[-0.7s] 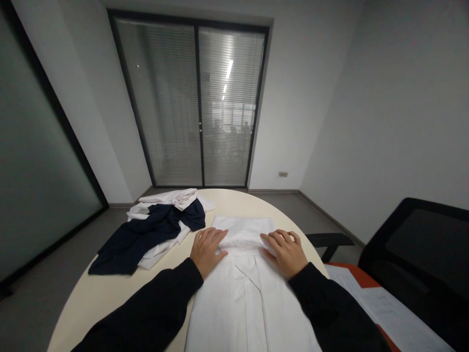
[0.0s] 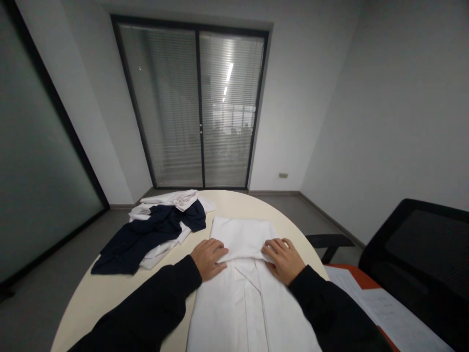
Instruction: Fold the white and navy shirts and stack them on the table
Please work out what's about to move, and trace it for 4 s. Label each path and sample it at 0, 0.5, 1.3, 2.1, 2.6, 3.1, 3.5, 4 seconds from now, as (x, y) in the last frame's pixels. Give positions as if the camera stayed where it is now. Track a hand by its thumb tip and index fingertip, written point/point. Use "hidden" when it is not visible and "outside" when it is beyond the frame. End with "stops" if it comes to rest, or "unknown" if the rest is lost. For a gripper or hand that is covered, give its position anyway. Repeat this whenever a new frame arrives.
white shirt: (246, 284) (245, 281) (243, 272) (239, 246) (239, 246) (238, 252) (239, 255) (239, 257)
left hand: (224, 264)/(227, 253) (222, 254)/(228, 241) (217, 258)/(227, 247) (220, 247)/(226, 233) (220, 239)/(223, 234) (219, 261)/(221, 259) (219, 274)/(220, 273) (212, 314)/(216, 296)
right hand: (271, 261)/(263, 253) (269, 256)/(256, 239) (268, 252)/(262, 248) (259, 240)/(252, 238) (258, 237)/(253, 234) (266, 270)/(257, 265) (266, 282)/(261, 279) (268, 295)/(269, 286)

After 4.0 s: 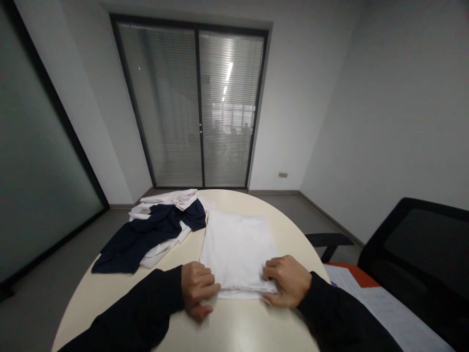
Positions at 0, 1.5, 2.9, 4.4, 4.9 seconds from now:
left hand: (212, 311)/(216, 293) (214, 298)/(231, 266) (223, 239)/(222, 223) (216, 234)/(210, 221) (214, 243)/(216, 229)
right hand: (267, 292)/(269, 284) (270, 241)/(270, 233) (249, 231)/(248, 219) (255, 230)/(260, 217) (261, 230)/(258, 225)

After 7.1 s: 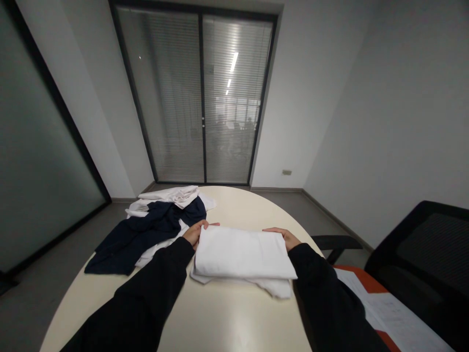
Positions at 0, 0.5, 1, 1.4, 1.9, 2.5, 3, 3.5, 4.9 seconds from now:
white shirt: (243, 257) (243, 251) (243, 251) (246, 253) (241, 253) (244, 248) (248, 232) (263, 210) (274, 214)
right hand: (269, 240)/(263, 232) (272, 237)/(270, 234) (269, 240)/(269, 239) (271, 241)/(267, 240) (248, 258)/(242, 230) (234, 280)/(235, 241) (248, 255)/(241, 232) (256, 224)/(257, 210) (260, 228)/(259, 213)

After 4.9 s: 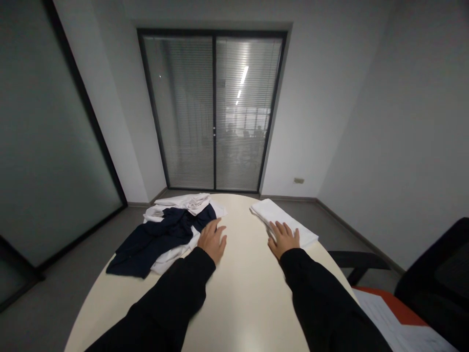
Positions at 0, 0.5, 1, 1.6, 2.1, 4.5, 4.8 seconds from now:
pale pinkish-white shirt: (187, 202) (188, 204) (222, 215) (233, 231) (241, 239) (271, 268) (267, 268)
left hand: (223, 237)/(225, 228) (195, 204)/(192, 203) (227, 197)/(229, 190) (222, 230)/(221, 230) (246, 223)/(243, 218) (210, 226)/(196, 236) (240, 299)/(226, 287)
right hand: (273, 239)/(272, 224) (266, 244)/(259, 233) (244, 246)/(257, 220) (260, 236)/(265, 224) (264, 234)/(259, 230) (310, 203)/(313, 189) (293, 210)/(301, 195)

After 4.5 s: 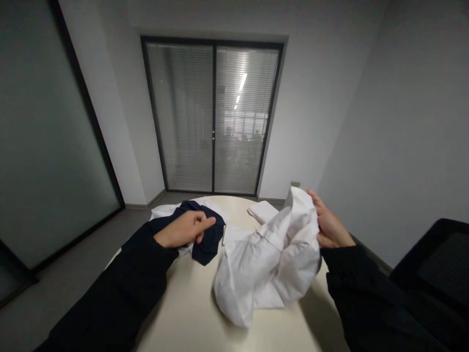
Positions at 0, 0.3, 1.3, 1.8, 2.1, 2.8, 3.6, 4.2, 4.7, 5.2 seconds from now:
pale pinkish-white shirt: (270, 259) (266, 259) (250, 256) (249, 258) (257, 237) (253, 251) (257, 264) (252, 284) (243, 281) (246, 277)
left hand: (217, 221)/(204, 230) (242, 287)/(228, 278) (225, 232)/(222, 212) (228, 240)/(232, 241) (218, 220)/(220, 209) (221, 257)/(226, 258) (221, 260)/(225, 261) (228, 295)/(233, 253) (206, 249)/(220, 226) (209, 234)/(213, 216)
right hand: (304, 202)/(306, 190) (289, 208)/(296, 195) (287, 221)/(290, 208) (283, 252)/(273, 251) unknown

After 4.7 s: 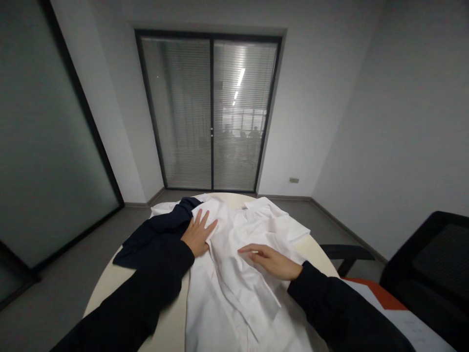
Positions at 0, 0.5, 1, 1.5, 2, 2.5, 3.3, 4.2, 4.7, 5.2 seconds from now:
pale pinkish-white shirt: (242, 274) (244, 270) (244, 259) (246, 264) (237, 270) (236, 273) (243, 269) (239, 259) (239, 254) (238, 252)
left hand: (206, 244)/(218, 222) (208, 230)/(212, 212) unknown
right hand: (249, 254)/(242, 253) (276, 231)/(275, 219) (290, 213)/(287, 201) (231, 285)/(228, 263) (230, 287)/(224, 260) (232, 274)/(228, 271) (308, 257)/(288, 240) (283, 205)/(294, 197) (275, 199)/(280, 205) (265, 202)/(265, 204)

